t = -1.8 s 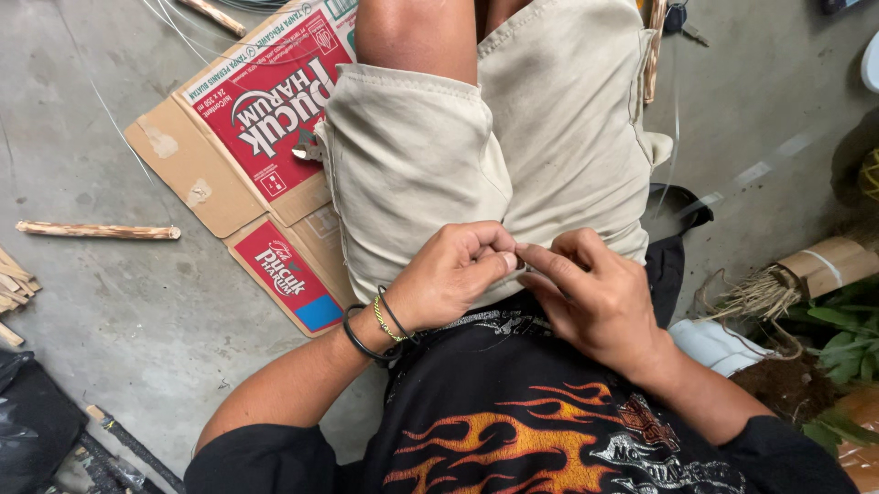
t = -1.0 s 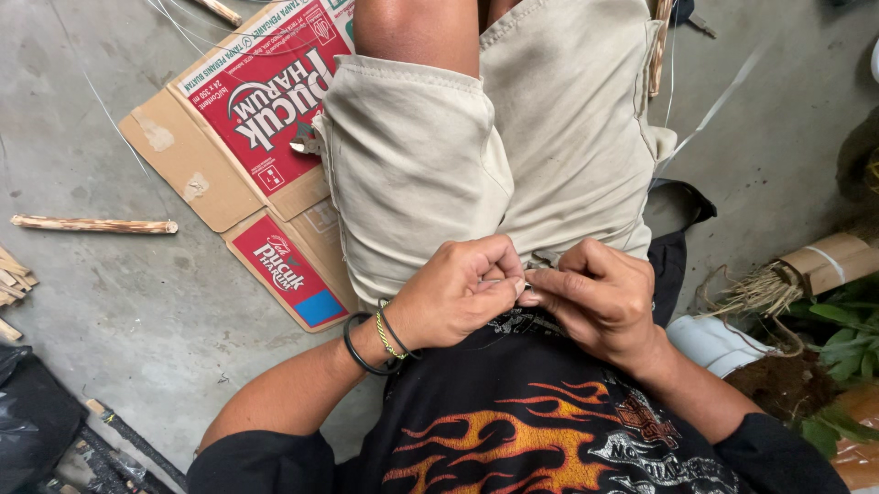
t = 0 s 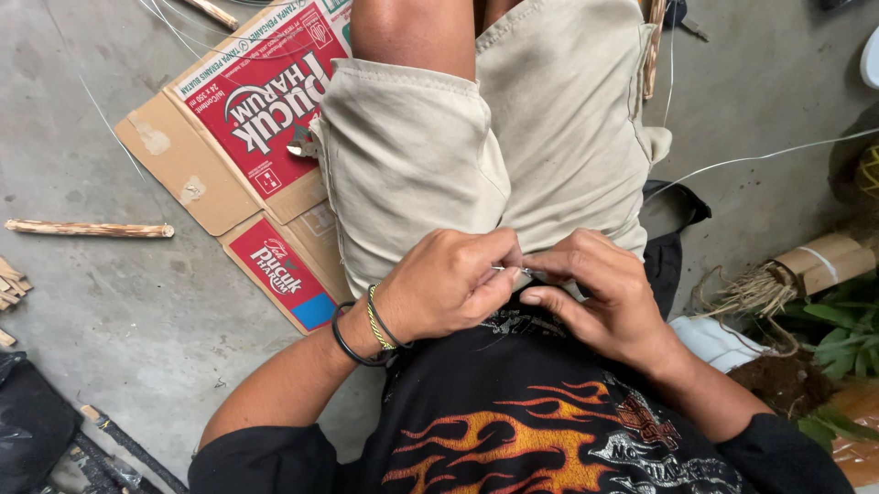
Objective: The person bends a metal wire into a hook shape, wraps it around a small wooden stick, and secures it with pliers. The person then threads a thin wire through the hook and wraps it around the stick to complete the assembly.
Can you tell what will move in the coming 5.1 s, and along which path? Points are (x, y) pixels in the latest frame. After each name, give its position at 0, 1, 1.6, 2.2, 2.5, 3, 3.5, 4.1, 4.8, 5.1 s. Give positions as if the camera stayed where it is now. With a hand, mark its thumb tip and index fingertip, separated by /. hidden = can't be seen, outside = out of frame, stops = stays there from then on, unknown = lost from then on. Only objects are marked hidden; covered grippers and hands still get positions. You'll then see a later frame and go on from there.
metal wire hook with thin wire tail: (514, 269) (545, 215) (571, 213) (572, 211) (570, 216) (566, 217) (553, 232) (550, 259) (562, 267) (552, 270)
gray metal pliers: hidden (598, 270) (576, 250) (580, 239) (581, 239) (578, 250) (577, 249) (593, 255) (590, 262) (581, 266)
left hand: (513, 274)/(507, 266) (538, 219)/(546, 217) (561, 213)/(553, 211) (567, 218)/(557, 218) (571, 223)/(559, 219) (567, 217)/(551, 209) (575, 228)/(564, 217) (529, 214)/(574, 252) (543, 273)/(537, 299) (542, 282)/(530, 293)
right hand: (523, 296)/(531, 260) (576, 302)/(576, 265) (554, 271)/(560, 226) (558, 254)/(585, 212) (559, 255)/(583, 217) (560, 270)/(573, 235) (559, 264)/(573, 229) (565, 262)/(584, 237) (555, 255)/(571, 234) (553, 269)/(567, 245)

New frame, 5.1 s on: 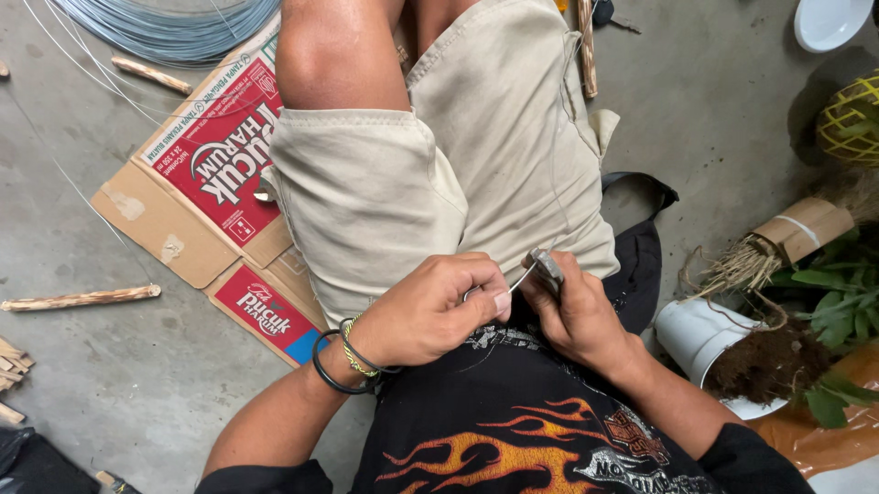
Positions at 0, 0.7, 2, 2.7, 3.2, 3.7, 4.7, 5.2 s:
metal wire hook with thin wire tail: (516, 283) (515, 275) (511, 272) (506, 260) (505, 267) (507, 260) (495, 263) (515, 284)
left hand: (503, 298)/(497, 310) (499, 285)/(486, 307) (504, 295)/(491, 289) (491, 273)/(475, 290) (495, 274)/(479, 299) (495, 270)/(478, 294) (472, 266)/(469, 286) (491, 279)/(455, 311)
right hand: (522, 279)/(530, 255) (527, 297)/(527, 242) (529, 294)/(532, 258) (529, 296)/(533, 246) (526, 289)/(534, 249) (522, 292)/(522, 243) (518, 295)/(517, 242) (501, 273)/(522, 241)

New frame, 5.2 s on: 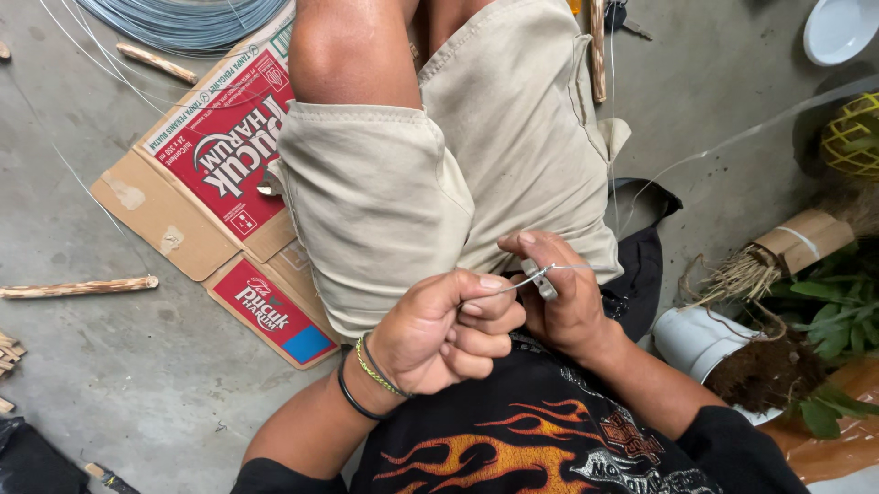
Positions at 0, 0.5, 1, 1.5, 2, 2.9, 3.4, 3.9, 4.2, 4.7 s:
metal wire hook with thin wire tail: (519, 284) (522, 319) (524, 308) (508, 288) (505, 277) (507, 282) (473, 265) (478, 273) (457, 285) (483, 188)
gray metal pliers: (540, 280) (551, 292) (545, 292) (536, 291) (543, 279) (533, 276) (508, 280) (504, 287) stops
left hand: (496, 279)/(459, 309) (509, 308)/(468, 340) (503, 311)/(483, 335) (499, 310)/(481, 307) (483, 294)/(463, 312) (482, 279)/(452, 311) (463, 280)/(443, 283) (457, 282)/(425, 297) (441, 273)/(407, 283) (488, 230)/(507, 182)
right hand: (505, 273)/(528, 241) (514, 270)/(539, 245) (515, 277)/(527, 265) (512, 301)/(512, 271) (522, 295)/(522, 251) (503, 269)/(524, 243) (504, 309)/(496, 262) (531, 285)/(544, 244) (496, 294)/(487, 283) (521, 238)/(512, 233)

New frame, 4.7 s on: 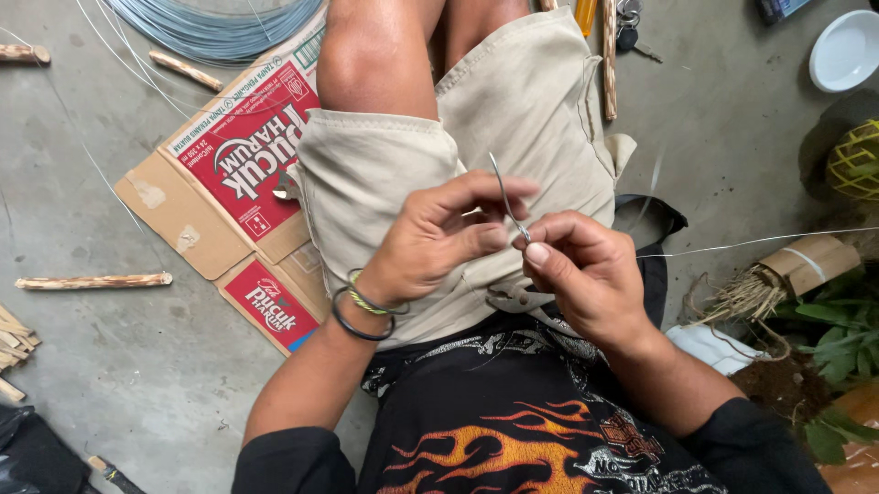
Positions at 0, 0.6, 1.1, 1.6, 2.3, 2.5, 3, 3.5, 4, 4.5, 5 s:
metal wire hook with thin wire tail: (505, 199) (491, 149) (507, 152) (507, 147) (517, 154) (555, 166) (555, 140) (561, 120) (541, 118) (617, 222) (640, 271)
gray metal pliers: (519, 298) (519, 298) (519, 298) (519, 298) (519, 298) (519, 298) (519, 298) (520, 298) (615, 322) (575, 250) (580, 278)
left hand: (510, 238)/(530, 194) (491, 175)/(518, 167) (499, 175)/(525, 166) (509, 197)/(514, 183) (524, 209)/(535, 173) (541, 227)/(553, 188) (555, 205)/(559, 148) (545, 187)/(556, 114) (508, 202)/(527, 122) (531, 270)/(559, 182) (540, 305)/(577, 230)
right hand: (537, 250)/(529, 245) (537, 240)/(520, 231) (532, 233)/(522, 230) (529, 231)/(508, 238) (539, 237)/(519, 252) (551, 245)/(536, 267) (554, 285)/(597, 250) (539, 324)/(538, 288) (598, 337)/(595, 314) (569, 228)/(572, 195) (560, 240)/(571, 215)

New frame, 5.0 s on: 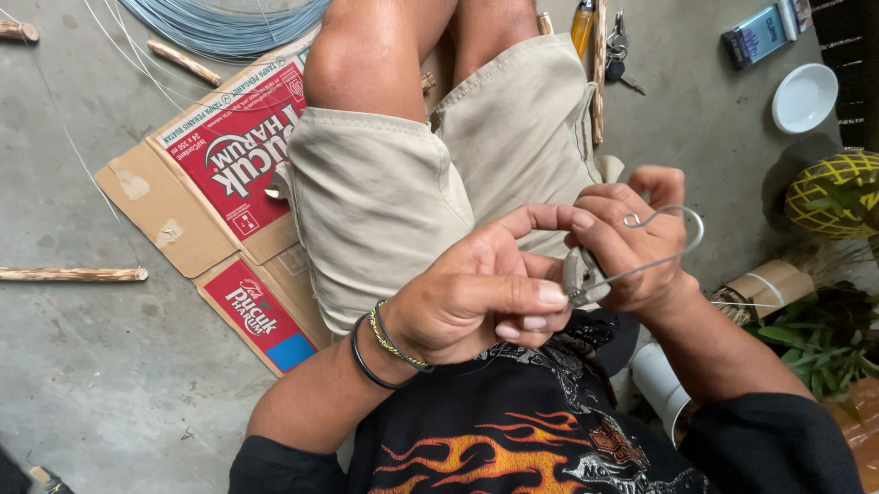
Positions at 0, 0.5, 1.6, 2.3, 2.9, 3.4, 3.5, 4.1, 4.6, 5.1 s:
metal wire hook with thin wire tail: (643, 266) (647, 259) (538, 156) (414, 157) (441, 150) (423, 137) (436, 136) (457, 115) (461, 119) (442, 133)
gray metal pliers: (582, 274) (589, 277) (578, 222) (466, 287) stops
left hand: (551, 293)/(583, 226) (561, 296)/(586, 232) (516, 233)/(546, 206) (433, 203)/(440, 187) (451, 182)/(459, 141) (438, 167)/(442, 135) (452, 183)/(453, 153) (431, 170)/(458, 145) (476, 191)/(467, 149) (463, 194)/(452, 162)
right hand: (562, 239)/(578, 212) (558, 238)/(579, 217) (563, 229)/(573, 192) (508, 262)/(486, 236) (494, 253)/(479, 249) (507, 235)/(495, 237) (512, 233)/(499, 236) (508, 222)/(494, 226) (504, 236)/(495, 235) (493, 254)/(490, 247)

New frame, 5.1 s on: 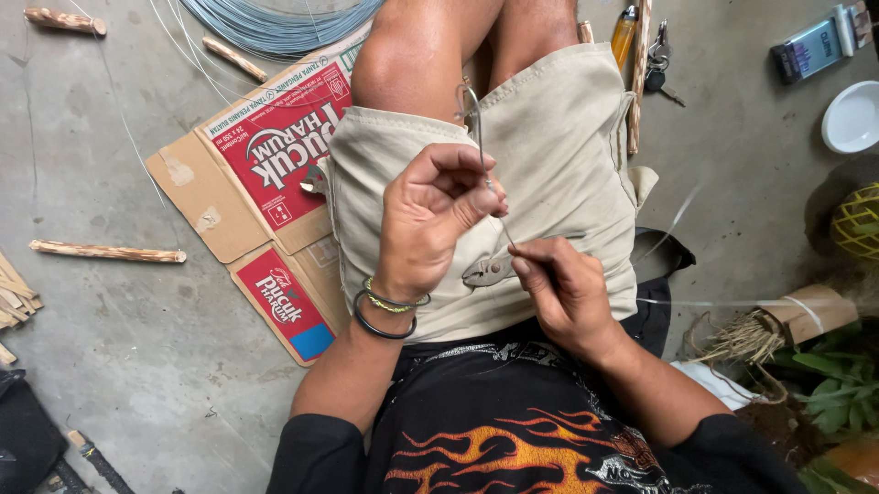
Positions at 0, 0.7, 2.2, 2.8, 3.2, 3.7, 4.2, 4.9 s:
metal wire hook with thin wire tail: (479, 134) (90, 120) hidden (223, 105) (189, 30) (241, 65) (488, 101) (537, 155)
short wooden stick: (235, 59) (235, 59) (235, 59) (235, 59) (236, 60) (289, 59) (538, 144) (502, 204)
left hand: (497, 195)/(488, 163) (121, 124)/(122, 128) unknown
right hand: (518, 258)/(516, 251) (576, 265)/(573, 256) (512, 249)/(508, 238) (600, 154)/(597, 154) (560, 166)/(568, 164) (547, 172)/(550, 165) (535, 183)/(538, 166) (518, 227)/(520, 217)

